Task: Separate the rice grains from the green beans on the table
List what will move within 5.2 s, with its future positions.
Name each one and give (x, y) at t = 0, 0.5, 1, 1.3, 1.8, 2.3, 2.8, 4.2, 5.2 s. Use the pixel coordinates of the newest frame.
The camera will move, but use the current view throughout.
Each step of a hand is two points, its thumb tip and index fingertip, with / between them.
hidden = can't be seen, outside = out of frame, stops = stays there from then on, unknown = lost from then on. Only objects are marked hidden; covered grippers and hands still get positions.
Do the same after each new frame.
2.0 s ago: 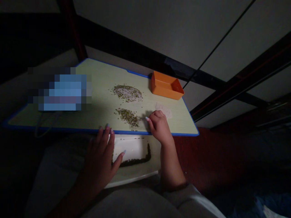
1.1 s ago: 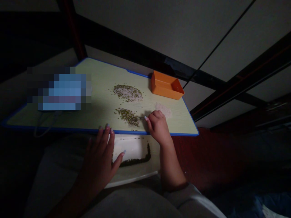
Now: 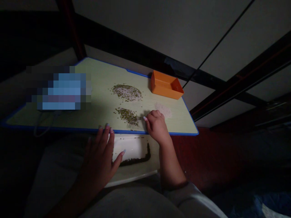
clear plastic spoon: (137, 119) (137, 119) (136, 120) (136, 121) (145, 113) (150, 125) (153, 149) (151, 148) (155, 149)
right hand: (145, 119)/(145, 122) (145, 118)/(145, 123) (145, 119)/(145, 123) (145, 120)/(145, 124) (157, 114)/(155, 120) (163, 129)/(161, 133) (165, 148)/(157, 148) (159, 151)/(158, 137) (165, 150)/(160, 142)

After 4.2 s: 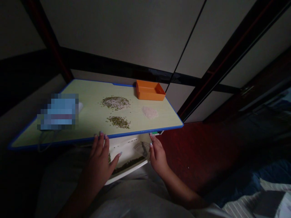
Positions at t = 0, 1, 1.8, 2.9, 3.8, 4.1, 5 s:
clear plastic spoon: (144, 145) (147, 145) (130, 112) (133, 112) (130, 121) (133, 119) (128, 119)
right hand: (151, 146)/(149, 135) (156, 144)/(151, 138) (139, 111)/(138, 118) (138, 115)/(138, 118) (136, 120)/(137, 125) (140, 118)/(139, 121) (134, 118)/(134, 120)

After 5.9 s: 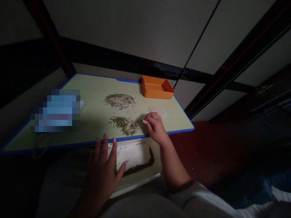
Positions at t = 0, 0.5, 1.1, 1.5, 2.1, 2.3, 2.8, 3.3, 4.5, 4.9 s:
clear plastic spoon: (136, 123) (131, 127) (130, 122) (144, 118) stops
right hand: (144, 121)/(144, 126) (137, 126)/(138, 129) (138, 121)/(138, 125) (153, 117)/(151, 121) (154, 117)/(151, 120) (154, 117)/(150, 120) (152, 117)/(149, 121) stops

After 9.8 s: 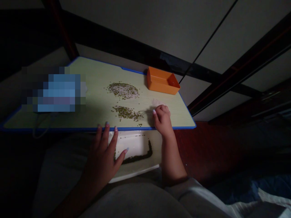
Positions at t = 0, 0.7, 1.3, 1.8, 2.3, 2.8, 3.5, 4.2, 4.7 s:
clear plastic spoon: (146, 113) (145, 113) (141, 116) (141, 117) (141, 118) (138, 117) (147, 110) (143, 112) (146, 109)
right hand: (154, 111)/(153, 117) (152, 112)/(151, 117) (148, 114)/(147, 118) (149, 115)/(148, 119) (150, 115)/(149, 120) (148, 115)/(149, 122) (156, 111)/(153, 115) (151, 112)/(150, 116) (155, 111)/(153, 115)

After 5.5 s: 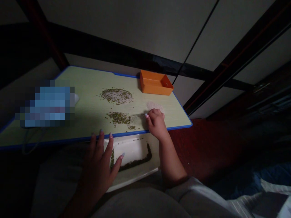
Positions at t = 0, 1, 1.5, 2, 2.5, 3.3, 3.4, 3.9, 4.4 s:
clear plastic spoon: (138, 116) (142, 118) (142, 118) (140, 119) (135, 119) (131, 122) (132, 121) (134, 119) (137, 117)
right hand: (146, 116)/(146, 120) (151, 116)/(149, 120) (151, 116)/(149, 120) (149, 117)/(149, 122) (143, 118)/(143, 123) (140, 119)/(139, 123) (140, 119)/(139, 124) (141, 118)/(141, 123) (146, 116)/(145, 121)

